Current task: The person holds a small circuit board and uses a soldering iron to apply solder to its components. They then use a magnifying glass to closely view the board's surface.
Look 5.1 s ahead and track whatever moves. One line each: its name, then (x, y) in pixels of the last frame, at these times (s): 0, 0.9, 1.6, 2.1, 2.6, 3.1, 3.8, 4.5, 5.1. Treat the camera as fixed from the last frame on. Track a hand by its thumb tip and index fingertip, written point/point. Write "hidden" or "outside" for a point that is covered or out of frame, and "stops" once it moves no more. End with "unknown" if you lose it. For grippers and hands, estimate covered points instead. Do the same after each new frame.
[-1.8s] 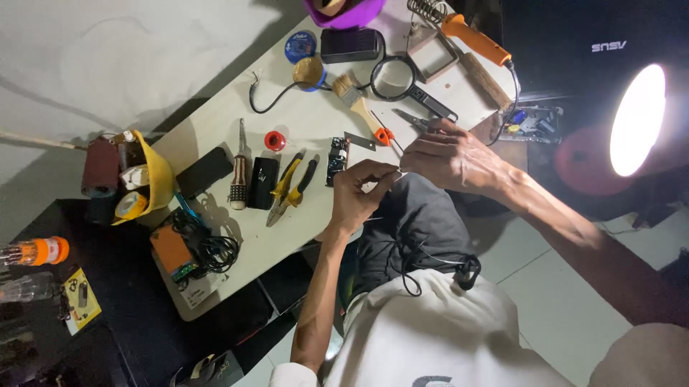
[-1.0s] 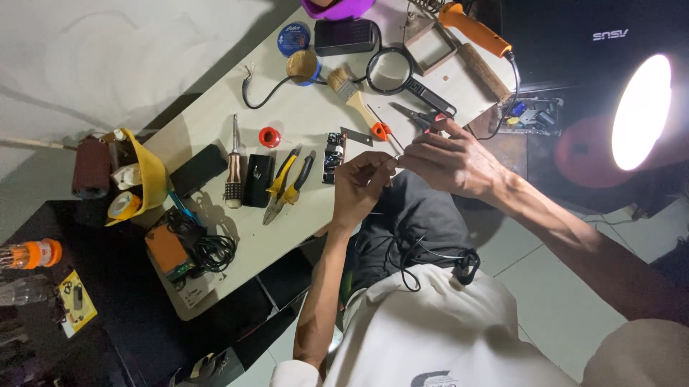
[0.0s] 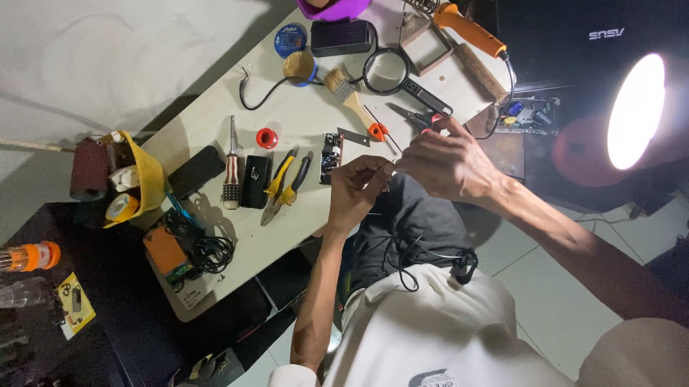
left hand: (388, 167)/(394, 171) (402, 170)/(401, 175) (405, 168)/(406, 174) (399, 167)/(404, 173) (393, 167)/(396, 173) (395, 165)/(401, 169) (382, 156)/(384, 157) (410, 158)/(411, 154) (414, 165)/(412, 161)
right hand: (402, 164)/(400, 165) (426, 157)/(424, 149) (417, 173)/(417, 168) (409, 167)/(414, 170) (402, 164)/(404, 167) (406, 164)/(410, 166) (407, 175)/(408, 167) (420, 179)/(420, 177) (431, 148)/(430, 143)

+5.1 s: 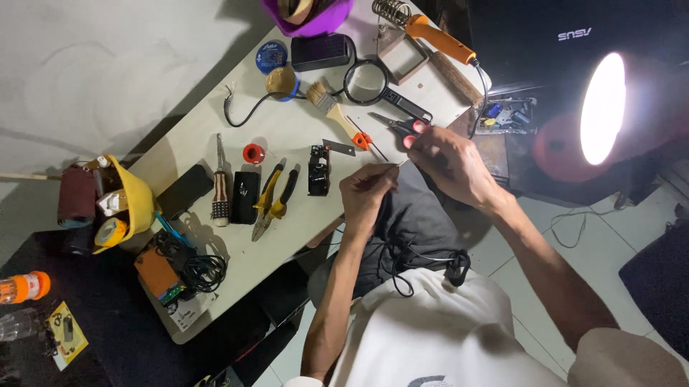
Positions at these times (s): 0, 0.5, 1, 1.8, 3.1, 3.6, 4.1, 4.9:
red and black scissors: (402, 128) (402, 128) (402, 128) (402, 128) (402, 128) (402, 128) (406, 135) (437, 178)
left hand: (399, 171)/(397, 167) (393, 178)/(393, 174) (386, 172)/(389, 173) (394, 174)/(394, 176) (389, 179)/(390, 180) (382, 174)/(382, 173) (385, 166)/(383, 169) (403, 162)/(402, 158)
right hand: (412, 154)/(412, 149) (403, 176)/(401, 170) (394, 168)/(394, 170) (401, 174)/(399, 168) (395, 156)/(397, 150) (397, 150)/(401, 145) (415, 145)/(416, 134) (423, 203)/(426, 179)

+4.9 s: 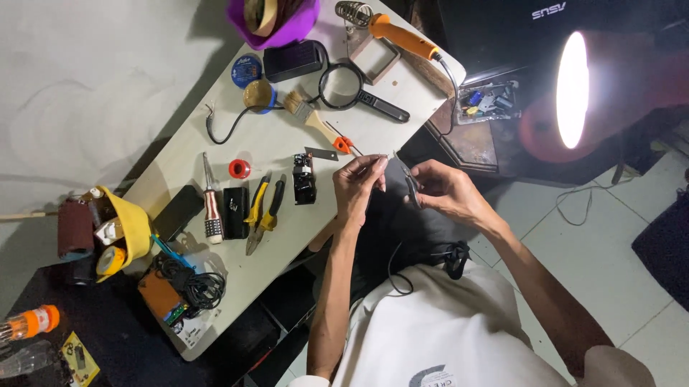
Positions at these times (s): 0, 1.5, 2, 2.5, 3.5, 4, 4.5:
red and black scissors: (409, 180) (409, 177) (416, 161) (375, 128) stops
left hand: (385, 161)/(384, 158) (393, 163)/(393, 164) (387, 161)/(387, 161) (372, 170)/(370, 166) (382, 183)/(377, 178) stops
right hand: (409, 201)/(410, 176) (407, 199)/(401, 171) (413, 179)/(420, 163) (385, 139)/(387, 132) (388, 186)/(390, 180) (383, 176)/(389, 178) (396, 180)/(403, 170)

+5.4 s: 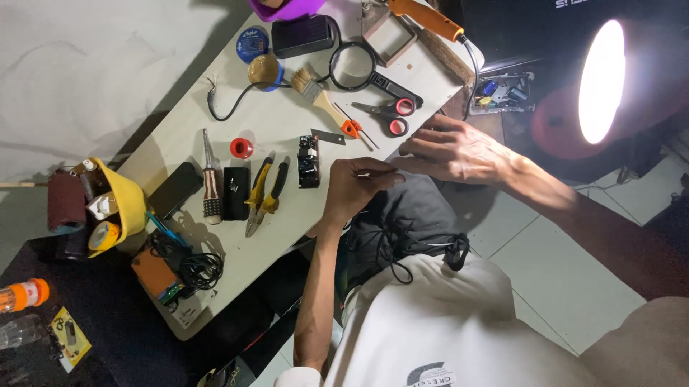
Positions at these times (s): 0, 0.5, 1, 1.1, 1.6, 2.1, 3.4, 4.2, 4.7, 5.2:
left hand: (399, 176)/(396, 169) (398, 169)/(394, 163) (394, 148)/(388, 144) (400, 137)/(397, 135) (405, 139)/(409, 127) (399, 158)/(402, 155) (409, 162)/(408, 153) (408, 155)/(412, 142) (421, 157)/(420, 141) (419, 149)/(421, 148)
right hand: (404, 159)/(399, 162) (411, 151)/(414, 154) (382, 178)/(384, 165) (392, 171)/(394, 161) (422, 157)/(420, 152) (418, 163)/(414, 160) (427, 160)/(425, 157) (430, 160)/(426, 162) (429, 155)/(426, 155) (426, 155)/(428, 148)

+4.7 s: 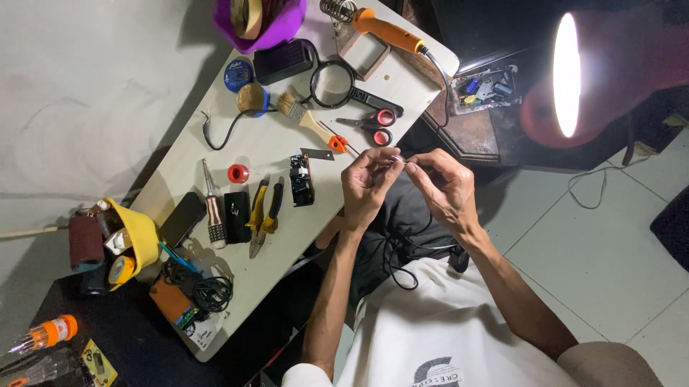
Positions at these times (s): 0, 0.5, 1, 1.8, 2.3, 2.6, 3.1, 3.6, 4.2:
small circuit board: (301, 181) (301, 181) (301, 181) (299, 179) (300, 177) (342, 162) (403, 137) (417, 130) (419, 140)
thin black cable: (389, 260) (387, 261) (407, 269) (395, 254) (398, 251) (403, 250) (411, 233) stops
left hand: (402, 165)/(400, 150) (399, 158)/(402, 156) (422, 148)/(424, 151) (309, 183)/(279, 176) (310, 181)/(290, 175) (357, 163)/(331, 152) (386, 131)/(396, 125) (411, 133)/(412, 110) (416, 147)/(413, 118)
right hand: (409, 163)/(406, 163) (407, 163)/(407, 157) (429, 153)/(430, 152) (434, 144)/(436, 142) (437, 141)/(440, 135) (444, 141)/(446, 131) (458, 134)/(464, 124) (457, 131)/(463, 120) (450, 142)/(454, 131)

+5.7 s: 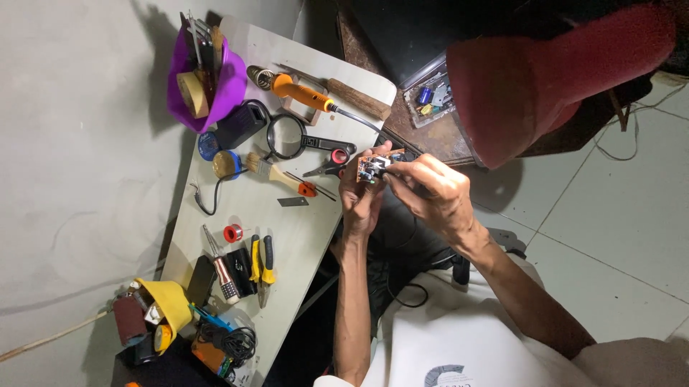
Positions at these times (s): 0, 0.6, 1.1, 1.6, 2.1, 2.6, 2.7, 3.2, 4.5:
small circuit board: (378, 167) (370, 166) (371, 160) (373, 159) (410, 155) stops
thin black cable: (396, 282) (394, 272) (395, 265) (393, 266) (397, 274) (398, 270) (397, 270) stops
left hand: (379, 177)/(367, 150) (370, 176)/(358, 152) (374, 172)/(361, 148) (377, 169)/(366, 144) (413, 163)/(404, 137) (411, 161)/(403, 135) stops
right hand: (390, 175)/(388, 168) (386, 174)/(383, 167) (382, 173)/(381, 167) (384, 163)/(385, 160) (424, 158)/(425, 155) (412, 158)/(412, 160) stops

